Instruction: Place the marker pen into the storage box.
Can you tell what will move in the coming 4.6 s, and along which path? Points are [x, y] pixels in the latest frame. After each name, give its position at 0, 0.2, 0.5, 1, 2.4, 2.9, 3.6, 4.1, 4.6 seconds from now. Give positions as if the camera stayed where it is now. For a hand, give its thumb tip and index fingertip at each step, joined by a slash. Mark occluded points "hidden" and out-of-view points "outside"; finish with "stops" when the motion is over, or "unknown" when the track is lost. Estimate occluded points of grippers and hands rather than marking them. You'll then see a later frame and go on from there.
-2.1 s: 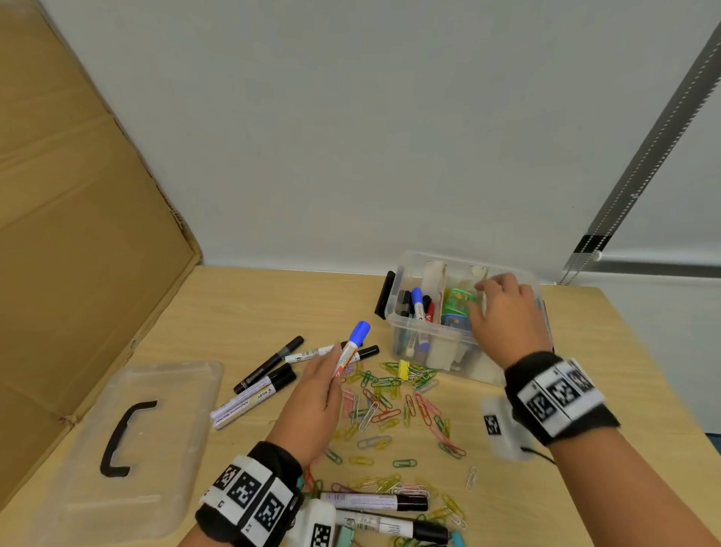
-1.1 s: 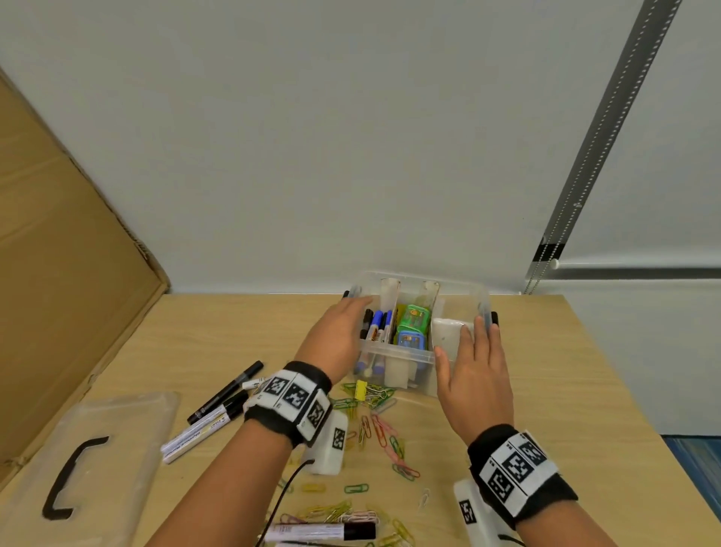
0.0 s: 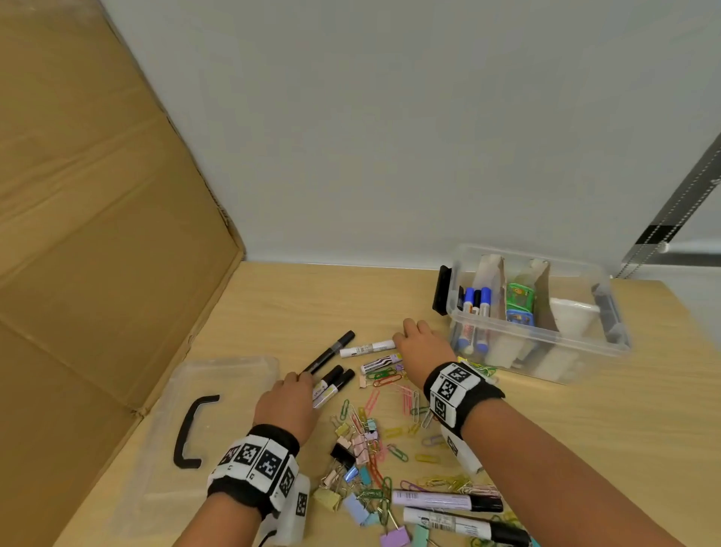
all-black marker: [329, 353] [329, 353] [329, 353] [338, 356] [357, 348] [366, 348] [388, 343] [487, 279] [473, 289]
black-capped white marker: [326, 383] [326, 382] [305, 337] [323, 351] [338, 353] [347, 354] [363, 357] [397, 340] [363, 358]
black-capped white marker: [332, 389] [332, 389] [314, 337] hidden hidden hidden [376, 344] [413, 330] [378, 346]
slim white marker: [368, 348] [368, 348] [368, 348] [375, 343] [479, 286] [475, 310] hidden hidden hidden
white marker with black striped label: [381, 363] [377, 356] [371, 326] [382, 337] [483, 278] [511, 269] [485, 307] hidden hidden
left hand: [318, 399]/[313, 377] [314, 404]/[317, 383] [302, 365]/[299, 355] [312, 368]/[310, 359] [335, 371]/[328, 363] [343, 371]/[338, 364] [370, 372]/[369, 362] [408, 358]/[416, 342] [375, 371]/[378, 367]
right hand: [406, 358]/[399, 337] [404, 357]/[400, 337] [408, 344]/[394, 327] [397, 351]/[400, 336] [499, 270]/[498, 268] [525, 243]/[512, 239] [492, 257]/[478, 250] [492, 258]/[486, 254] [484, 258]/[477, 256]

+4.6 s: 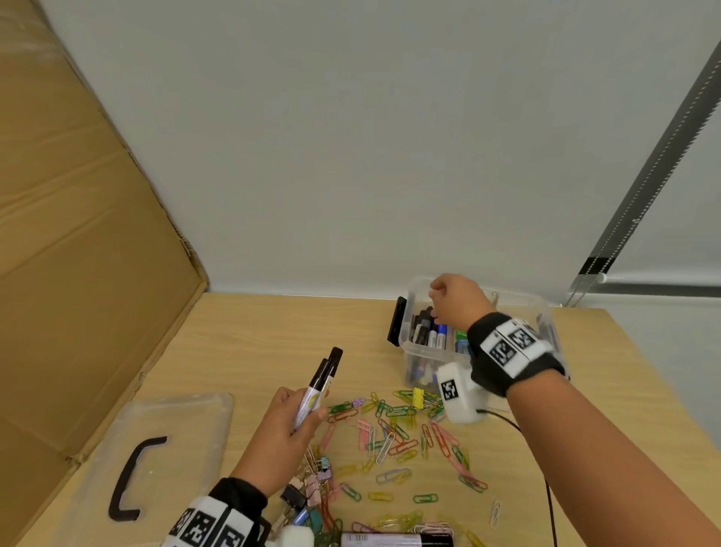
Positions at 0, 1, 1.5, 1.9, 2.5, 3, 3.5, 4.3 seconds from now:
black-capped white marker: [324, 381] [307, 411] [378, 370] hidden hidden hidden hidden hidden
lavender marker with black cap: [397, 540] [397, 540] [397, 540] [397, 540] [397, 540] [398, 537] [347, 427] [320, 405]
thick white marker with black cap: outside outside outside outside outside outside [433, 447] [423, 328]
left hand: [324, 407]/[329, 402] [320, 419]/[329, 416] [366, 395]/[375, 356] [441, 333]/[441, 309] [387, 488]/[396, 482] [390, 546]/[389, 528] [333, 453]/[332, 448] [311, 434]/[311, 432]
right hand: [433, 291]/[428, 289] [436, 302]/[441, 305] [516, 367]/[526, 352] [518, 372]/[524, 351] [518, 393]/[518, 353] outside [448, 461]/[446, 444] [427, 298]/[443, 278]

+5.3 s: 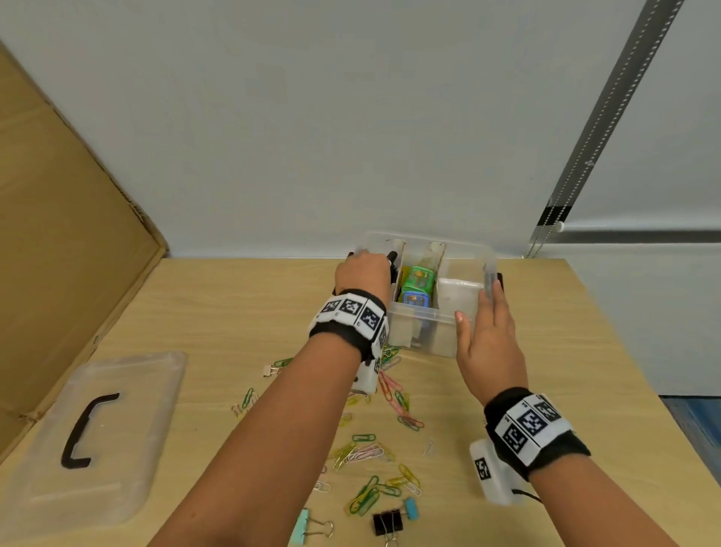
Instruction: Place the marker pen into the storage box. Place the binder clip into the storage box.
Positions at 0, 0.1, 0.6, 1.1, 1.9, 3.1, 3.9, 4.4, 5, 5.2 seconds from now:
large purple binder clip: [280, 519] [280, 519] [280, 519] [279, 521] [277, 524] [323, 392] [423, 312] hidden hidden hidden
large black binder clip: [388, 521] [388, 521] [388, 521] [388, 529] [428, 470] hidden hidden hidden hidden hidden
left hand: [380, 269]/[374, 273] [381, 272]/[377, 280] [322, 366]/[331, 360] outside/[317, 510] [280, 489]/[292, 492] [326, 403]/[320, 394] [438, 326]/[425, 310] [468, 266]/[460, 251] [355, 324]/[363, 321] [280, 370]/[287, 354]
right hand: [461, 314]/[480, 289] [461, 316]/[481, 290] [462, 318]/[478, 295] [358, 522]/[383, 486] [407, 471]/[408, 471] [463, 299]/[472, 299] [488, 300]/[494, 272] [490, 302]/[494, 272] [493, 304]/[495, 275] [479, 303]/[482, 275]

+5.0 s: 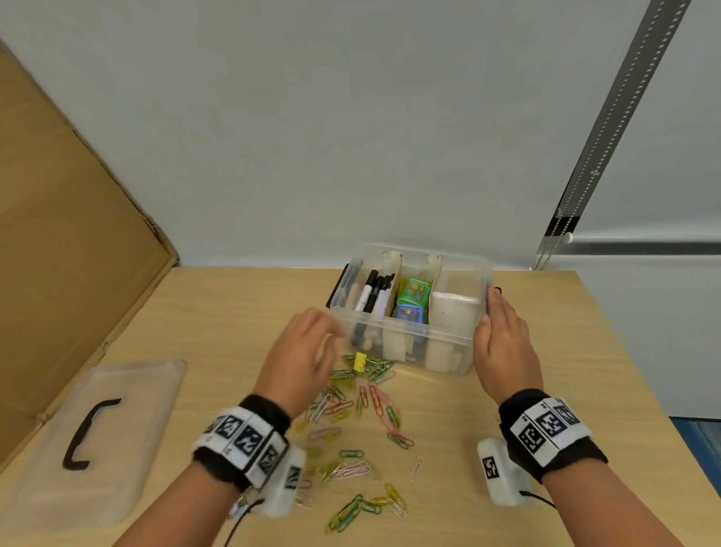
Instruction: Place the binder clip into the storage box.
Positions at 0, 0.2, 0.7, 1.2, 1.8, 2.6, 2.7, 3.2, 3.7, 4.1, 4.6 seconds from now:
small pale pink binder clip: hidden hidden hidden hidden hidden [253, 383] [262, 383] [300, 400] hidden hidden hidden
left hand: [340, 339]/[350, 335] [273, 381]/[281, 365] [257, 391]/[266, 369] [240, 393]/[249, 401] [263, 416]/[266, 408] [249, 370]/[266, 376] [258, 368]/[275, 378] [296, 383]/[314, 398] [449, 301]/[448, 310] [452, 291]/[467, 278] [290, 345]/[306, 331]
right hand: [486, 320]/[491, 289] [469, 319]/[474, 290] [360, 364]/[350, 347] [371, 356]/[363, 348] [300, 365]/[302, 356] [399, 310]/[392, 307] [446, 272]/[441, 268] [471, 258]/[470, 256] [471, 317]/[483, 290] [469, 315]/[480, 288] [472, 318]/[481, 297]

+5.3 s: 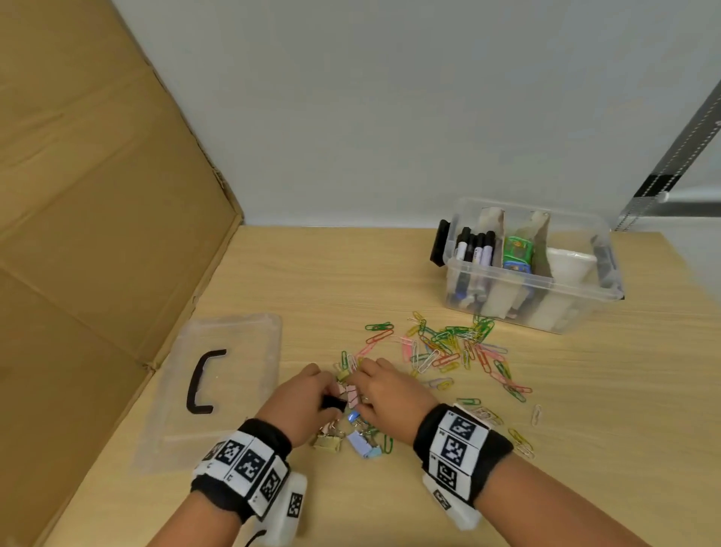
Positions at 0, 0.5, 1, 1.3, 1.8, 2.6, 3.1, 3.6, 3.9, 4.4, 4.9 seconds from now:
pink binder clip: [350, 396] [386, 365] hidden hidden hidden [392, 391] hidden hidden hidden hidden hidden
small pale yellow binder clip: hidden hidden [340, 375] [342, 376] [333, 378] [330, 373] [330, 388] [357, 367] [411, 343] [461, 353] [567, 262]
left hand: [340, 411]/[340, 394] [338, 398]/[344, 387] [322, 365]/[334, 364] [345, 388]/[348, 364] [340, 390]/[343, 366] [332, 374]/[338, 367] [338, 395]/[336, 379] [361, 375]/[357, 360] [414, 351]/[409, 337] [464, 362]/[458, 348] [571, 271]/[562, 257]
right hand: [358, 399]/[351, 378] [395, 356]/[372, 363] [356, 402]/[354, 392] [347, 405]/[354, 397] [355, 414]/[355, 404] [377, 360]/[384, 384] [370, 411]/[370, 405] [414, 381]/[417, 379] [568, 259]/[570, 264] [583, 207]/[579, 213] [603, 272]/[611, 242]

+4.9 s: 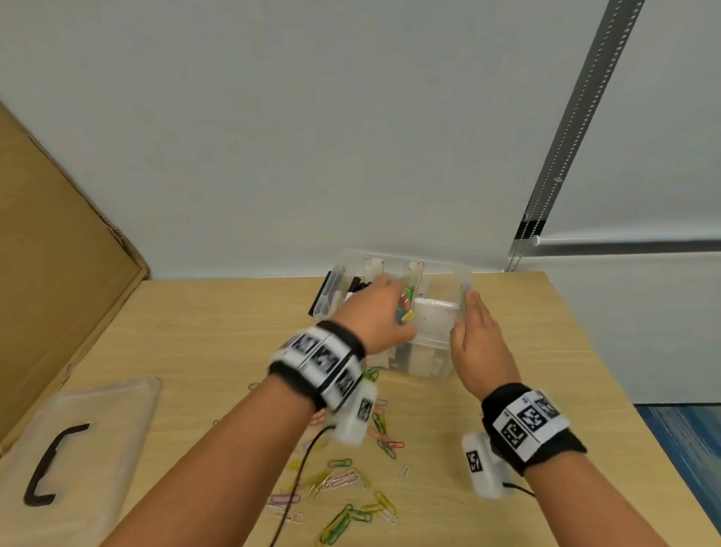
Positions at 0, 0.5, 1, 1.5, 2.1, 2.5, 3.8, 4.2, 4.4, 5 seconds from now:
large light blue binder clip: hidden hidden hidden [216, 526] [212, 508] [255, 436] hidden hidden hidden hidden
large pale yellow binder clip: hidden hidden hidden [166, 522] [182, 511] [188, 488] [215, 451] [323, 368] [424, 299] hidden
left hand: [413, 326]/[408, 311] [450, 282]/[447, 277] [289, 367]/[305, 352] outside/[192, 486] [189, 522]/[193, 486] [190, 496]/[190, 473] [222, 450]/[227, 447] [332, 371]/[335, 366] [419, 300]/[418, 297] [423, 302]/[436, 286]
right hand: [458, 321]/[468, 291] [457, 322]/[469, 288] [456, 328]/[468, 297] [221, 544]/[215, 511] [211, 541]/[193, 512] [244, 447]/[233, 442] [440, 269]/[451, 266] [444, 333]/[461, 302] [443, 334]/[461, 301] [442, 339]/[459, 310]

